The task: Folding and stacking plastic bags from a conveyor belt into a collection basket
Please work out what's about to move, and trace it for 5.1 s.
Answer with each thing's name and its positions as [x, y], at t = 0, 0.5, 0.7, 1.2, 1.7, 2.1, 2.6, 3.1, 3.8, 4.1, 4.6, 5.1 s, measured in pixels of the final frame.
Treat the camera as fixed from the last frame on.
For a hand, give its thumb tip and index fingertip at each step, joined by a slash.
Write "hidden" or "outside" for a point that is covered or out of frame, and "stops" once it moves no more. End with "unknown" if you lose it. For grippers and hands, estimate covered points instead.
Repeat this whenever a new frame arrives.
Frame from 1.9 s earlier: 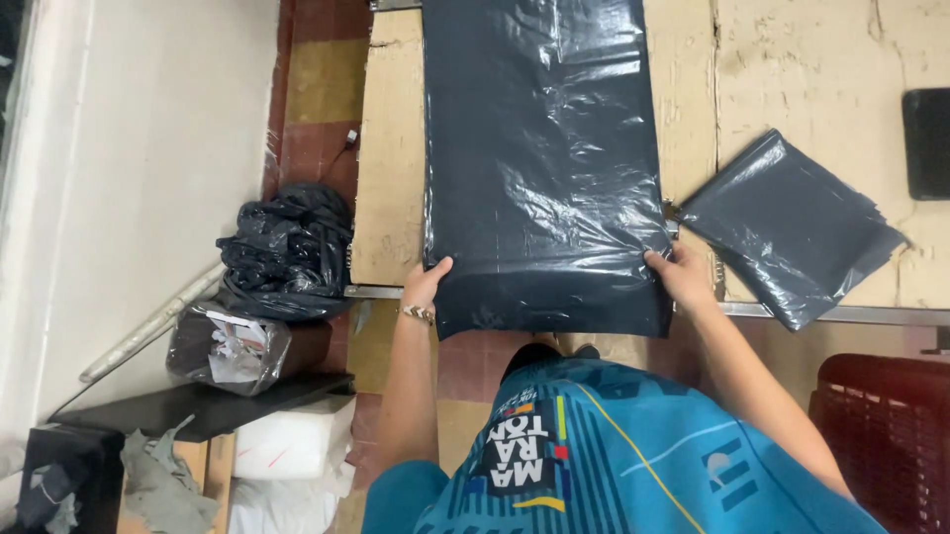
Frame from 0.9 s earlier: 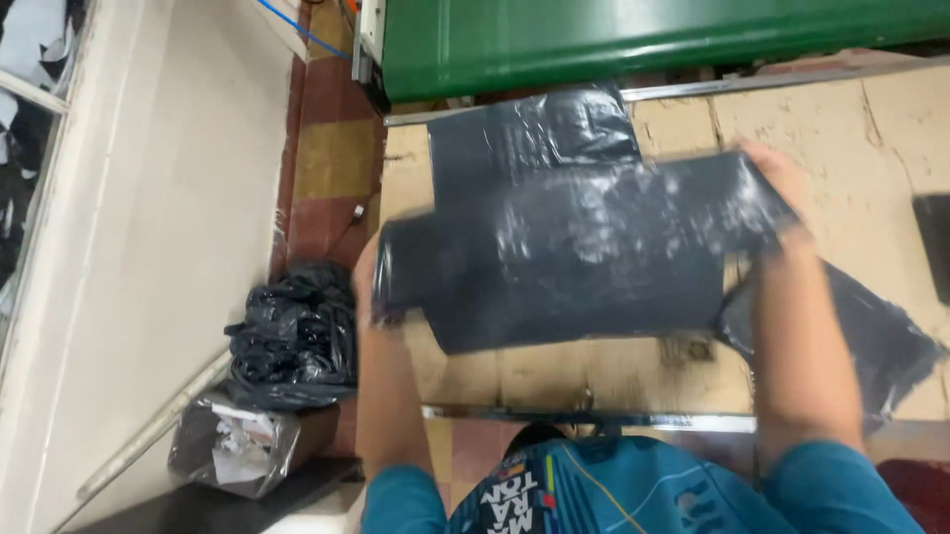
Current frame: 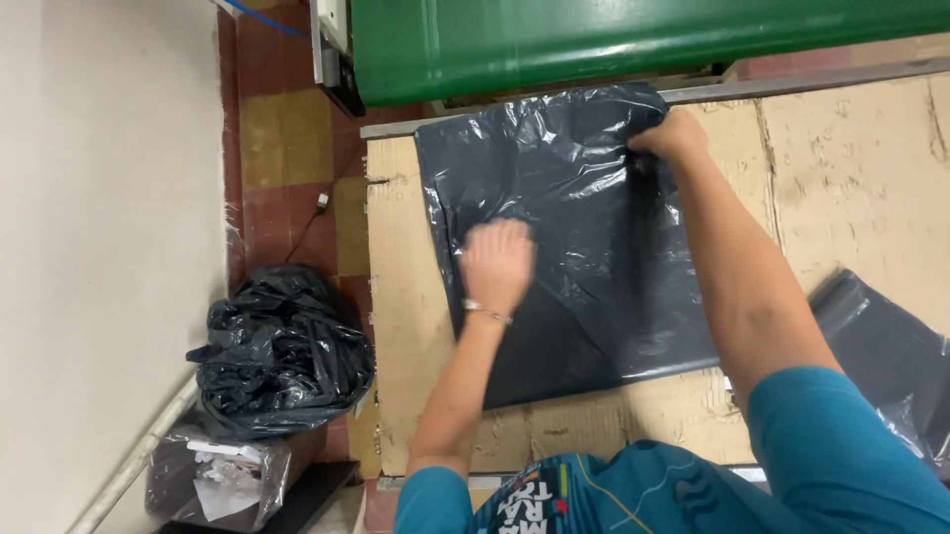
black plastic bag: [567, 245] [581, 302] [584, 305] [600, 317] [619, 349] [623, 335] [864, 420] [892, 391] outside outside outside hidden
folded black plastic bag: [883, 356] [883, 356] [883, 356] [883, 356] [883, 356] [883, 356] [883, 356] outside outside outside hidden hidden
left hand: [526, 241]/[517, 225] [418, 256]/[477, 259] [449, 277]/[459, 268] [543, 426]/[527, 423] [549, 308]/[550, 316] [576, 312]/[552, 304] [786, 408]/[780, 391] [848, 356]/[821, 329] outside outside [892, 479]/[893, 463] [626, 445]/[625, 437]
right hand: [627, 143]/[655, 129] [705, 297]/[707, 291] [701, 316]/[697, 313] [594, 408]/[578, 384] [673, 398]/[653, 409] [672, 382]/[655, 392] [917, 462]/[918, 438] [899, 445]/outside outside outside unknown

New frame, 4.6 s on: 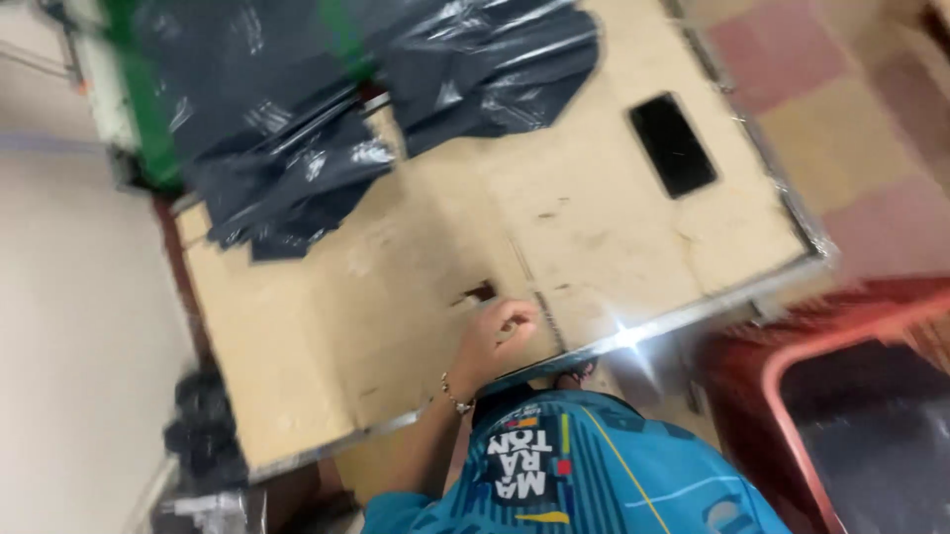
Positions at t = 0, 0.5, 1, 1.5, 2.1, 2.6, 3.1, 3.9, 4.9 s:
black plastic bag: [260, 126] [277, 109] [262, 139] [258, 163] [339, 248] [350, 256] [348, 254] [336, 252] [323, 284]
left hand: [527, 328]/[534, 316] [346, 367]/[354, 362] [321, 354]/[335, 347] [400, 229]/[408, 223] [253, 379]/[256, 382] [271, 369]/[276, 374] [331, 299]/[332, 299] [317, 299]/[318, 297] [279, 444]/[277, 417]

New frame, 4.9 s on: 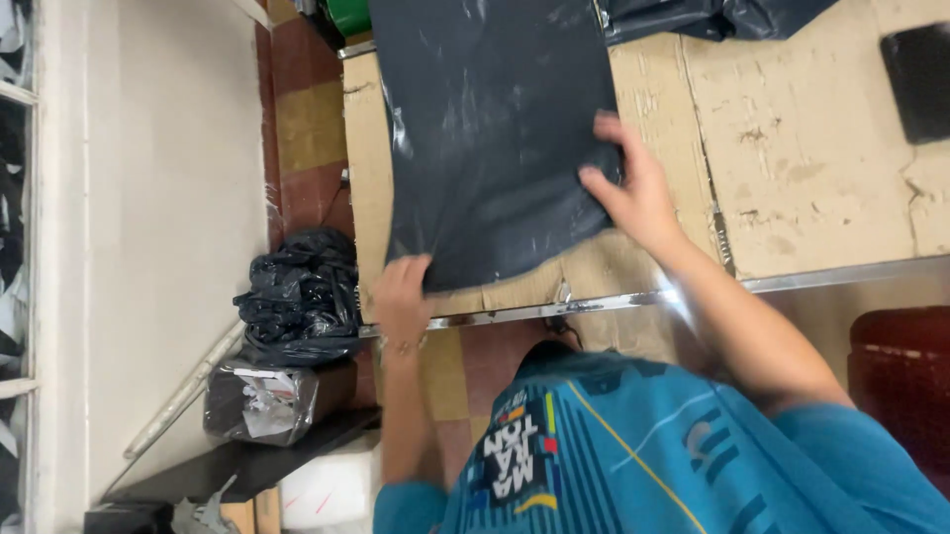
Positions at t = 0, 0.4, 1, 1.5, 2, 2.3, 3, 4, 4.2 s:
black plastic bag: [497, 141] [518, 223] [491, 126] [497, 125] [496, 160] [504, 173] [503, 167] [436, 235] [438, 229]
left hand: [418, 288]/[427, 258] [325, 381]/[359, 355] [380, 84]/[380, 89] [434, 80]/[402, 64] [383, 126]/[425, 124] [380, 137]/[396, 143] [439, 229]/[408, 192] [379, 201]/[374, 206] [420, 144]/[413, 145]
right hand: [585, 171]/[597, 129] [672, 311]/[670, 306] [565, 28]/[581, 24] [566, 26]/[589, 5] [571, 110]/[578, 94] [598, 175]/[592, 172] [565, 145]/[585, 105] [688, 132]/[678, 138] outside/[839, 4]

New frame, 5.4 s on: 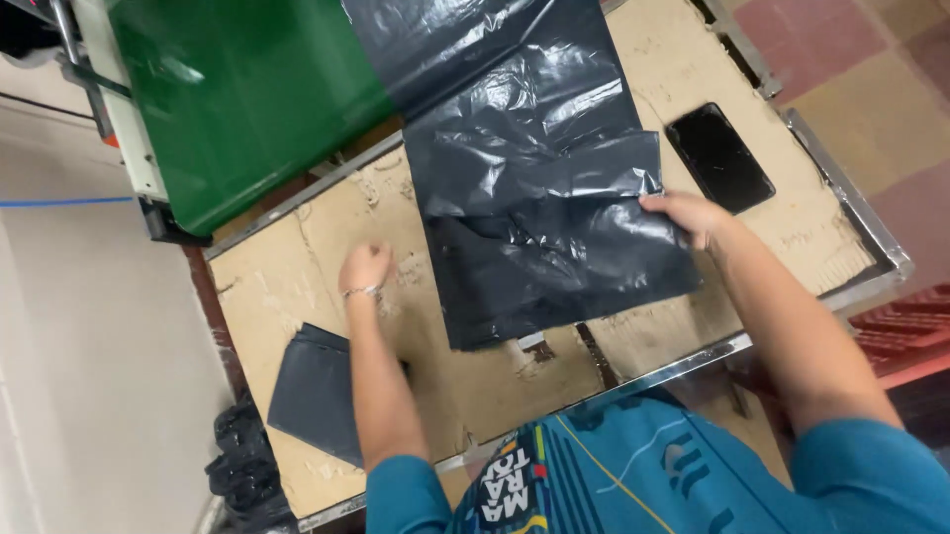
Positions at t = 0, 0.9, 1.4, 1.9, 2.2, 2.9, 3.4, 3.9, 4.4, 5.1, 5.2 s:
black plastic bag: [527, 171] [539, 211] [522, 210] [562, 370] [551, 345] [537, 216] [537, 209] [549, 263] [547, 260] [607, 289] [608, 288]
left hand: [394, 243]/[394, 245] [531, 300]/[529, 305] [570, 340]/[536, 304] outside outside [420, 198]/[408, 206] [534, 209]/[523, 198] [393, 243]/[430, 233] [493, 360]/[487, 351] [522, 262]/[521, 273] [536, 277]/[521, 285]
right hand: [633, 196]/[640, 198] [642, 211]/[645, 232] [626, 235]/[606, 207] [791, 444]/[751, 413] [814, 456]/[802, 439] [590, 106]/[602, 95] [571, 92]/[594, 67] [660, 269]/[647, 263] [660, 293]/[635, 276] [641, 349]/[630, 355] [649, 348]/[641, 352]

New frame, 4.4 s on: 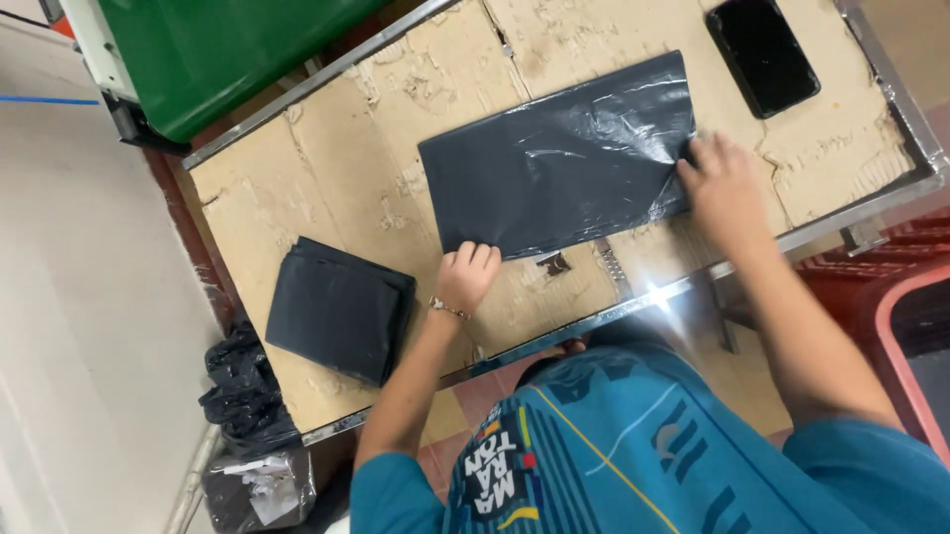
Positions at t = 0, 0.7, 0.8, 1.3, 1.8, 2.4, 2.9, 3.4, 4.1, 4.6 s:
black plastic bag: [341, 309] [341, 309] [341, 309] [341, 309] [348, 320] [358, 338] outside hidden hidden hidden
black plastic bag: [561, 160] [624, 196] [625, 194] [690, 215] [337, 294] [355, 341] outside outside hidden hidden
black plastic bag: hidden [302, 165] [302, 165] [302, 165] [302, 165] [302, 165] [302, 165] [302, 165] [239, 131] [283, 197]
left hand: [503, 261]/[496, 253] [535, 159]/[532, 176] [550, 175]/[533, 186] [571, 249]/[568, 249] [282, 289]/[269, 298] [322, 321]/[306, 302] [549, 359]/[534, 337] [530, 319]/[522, 313] [375, 285]/[378, 279] [388, 249]/[404, 242]
right hand: [686, 187]/[661, 169] [658, 252]/[646, 259] [664, 254]/[656, 258] [666, 244]/[665, 232] [389, 321]/[403, 314] [392, 322]/[399, 254] outside [903, 279]/[913, 280] [365, 118]/[379, 108] [379, 173]/[392, 179]

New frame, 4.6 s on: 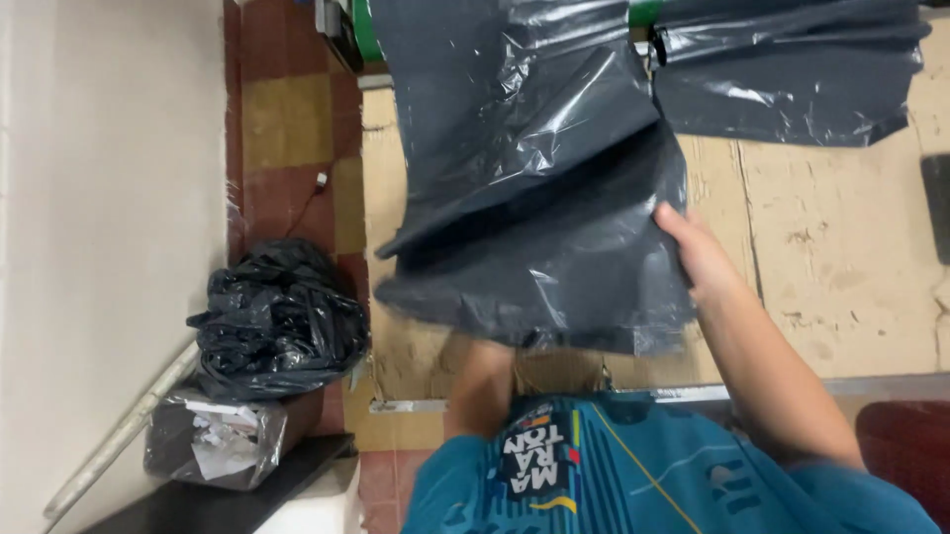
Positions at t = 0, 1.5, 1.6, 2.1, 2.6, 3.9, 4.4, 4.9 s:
black plastic bag: [534, 185] [567, 295] [563, 292] [598, 327] [672, 450] [570, 220] [587, 294] [588, 304]
left hand: [546, 266]/[556, 264] [562, 397]/[556, 397] [565, 402]/[558, 395] [493, 402]/[497, 388] outside [585, 239]/[577, 206] [461, 275]/[507, 259] [472, 248]/[445, 249]
right hand: [647, 203]/[640, 211] [632, 319]/[640, 323] [639, 315]/[645, 319] [663, 350]/[660, 331] [790, 484]/[797, 472] [625, 112]/[626, 97] [673, 306]/[666, 293] [656, 344]/[647, 324]

